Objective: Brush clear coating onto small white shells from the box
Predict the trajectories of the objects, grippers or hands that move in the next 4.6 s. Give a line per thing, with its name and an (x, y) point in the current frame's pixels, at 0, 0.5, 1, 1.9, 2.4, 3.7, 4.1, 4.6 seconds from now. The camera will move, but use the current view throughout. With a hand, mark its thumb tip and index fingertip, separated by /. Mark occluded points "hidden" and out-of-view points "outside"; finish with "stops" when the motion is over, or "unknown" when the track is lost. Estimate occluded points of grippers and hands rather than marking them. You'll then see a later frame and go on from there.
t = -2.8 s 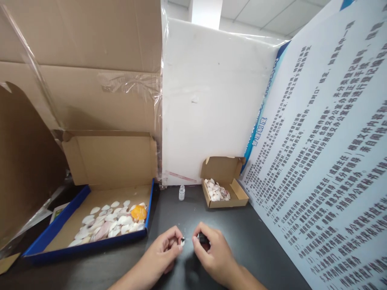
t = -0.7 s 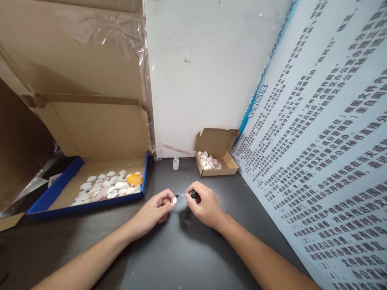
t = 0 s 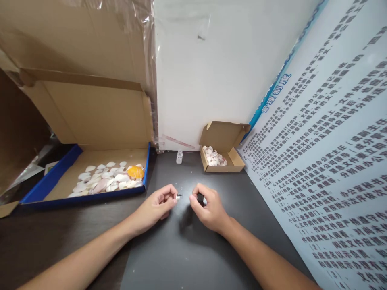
left hand: (181, 198)/(175, 201) (179, 200)/(173, 209) (180, 202)/(175, 211) (180, 204)/(175, 208) (178, 201)/(173, 206) (177, 199)/(172, 204) stops

